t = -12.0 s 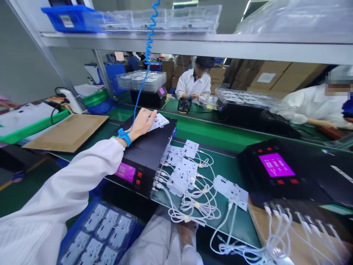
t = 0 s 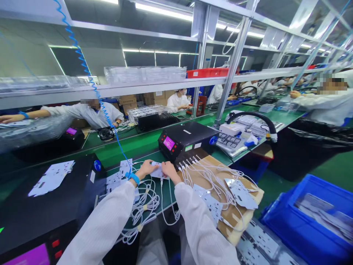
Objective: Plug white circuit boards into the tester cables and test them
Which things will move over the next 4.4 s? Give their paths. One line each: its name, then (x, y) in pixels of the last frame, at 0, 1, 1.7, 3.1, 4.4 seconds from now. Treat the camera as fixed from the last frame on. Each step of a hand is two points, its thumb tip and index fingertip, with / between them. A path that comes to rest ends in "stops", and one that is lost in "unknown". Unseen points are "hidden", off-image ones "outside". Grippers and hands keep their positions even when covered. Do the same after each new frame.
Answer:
white circuit board: (158, 171) (153, 154) (193, 182) (196, 172) hidden
stack of white circuit boards: (208, 204) (208, 204) (208, 204) (208, 204) (201, 189)
white tester cable: (165, 217) (163, 212) (163, 195) stops
left hand: (158, 164)/(155, 164) (149, 155)/(147, 150) (199, 178)/(197, 170) (192, 172)/(192, 170) (200, 187)/(200, 186)
right hand: (162, 162)/(161, 169) (156, 171)/(160, 168) (199, 185)/(199, 188) (207, 184)/(205, 182) (209, 189)/(214, 195)

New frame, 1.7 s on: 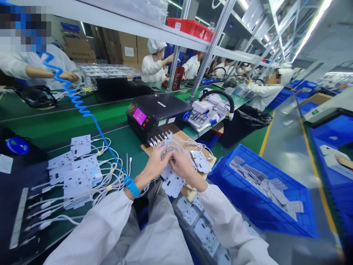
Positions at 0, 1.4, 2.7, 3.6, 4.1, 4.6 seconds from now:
white circuit board: (164, 156) (167, 147) hidden hidden hidden hidden
stack of white circuit boards: (173, 183) (173, 183) (172, 165) (171, 158) (168, 152) (182, 152)
left hand: (170, 152)/(169, 144) (163, 147)/(163, 144) (171, 160)/(170, 159) (169, 159)/(167, 153) (165, 153)/(163, 149) (175, 152)/(172, 149)
right hand: (169, 158)/(169, 161) (176, 157)/(175, 154) (178, 161)/(181, 166) (183, 173)/(182, 176) (178, 189)/(174, 171) (197, 160)/(193, 156)

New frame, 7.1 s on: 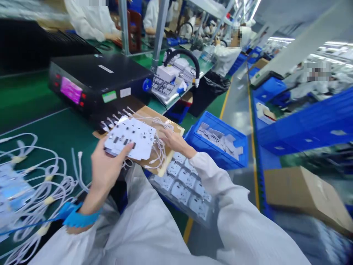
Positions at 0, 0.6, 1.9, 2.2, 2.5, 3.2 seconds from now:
stack of white circuit boards: (130, 138) (158, 201) (187, 182) (189, 182) (189, 184) (207, 195)
left hand: (133, 143)/(119, 134) (157, 201)/(152, 183) (136, 217)/(137, 193) (136, 219)/(137, 194) (137, 218)/(138, 196) (143, 214)/(143, 195)
right hand: (160, 138)/(158, 132) (174, 189)/(162, 180) (191, 181)/(194, 178) (192, 182)/(195, 179) (193, 183)/(195, 180) (209, 196)/(211, 195)

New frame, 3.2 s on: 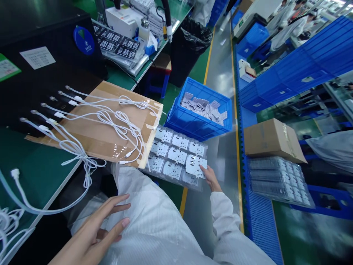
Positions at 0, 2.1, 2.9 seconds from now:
stack of white circuit boards: (196, 166) (157, 168) (172, 171)
left hand: (124, 220)/(124, 195) (113, 241)/(118, 213) (109, 242)/(116, 213)
right hand: (198, 166)/(199, 165) (160, 164)/(163, 163) (178, 169)/(185, 167)

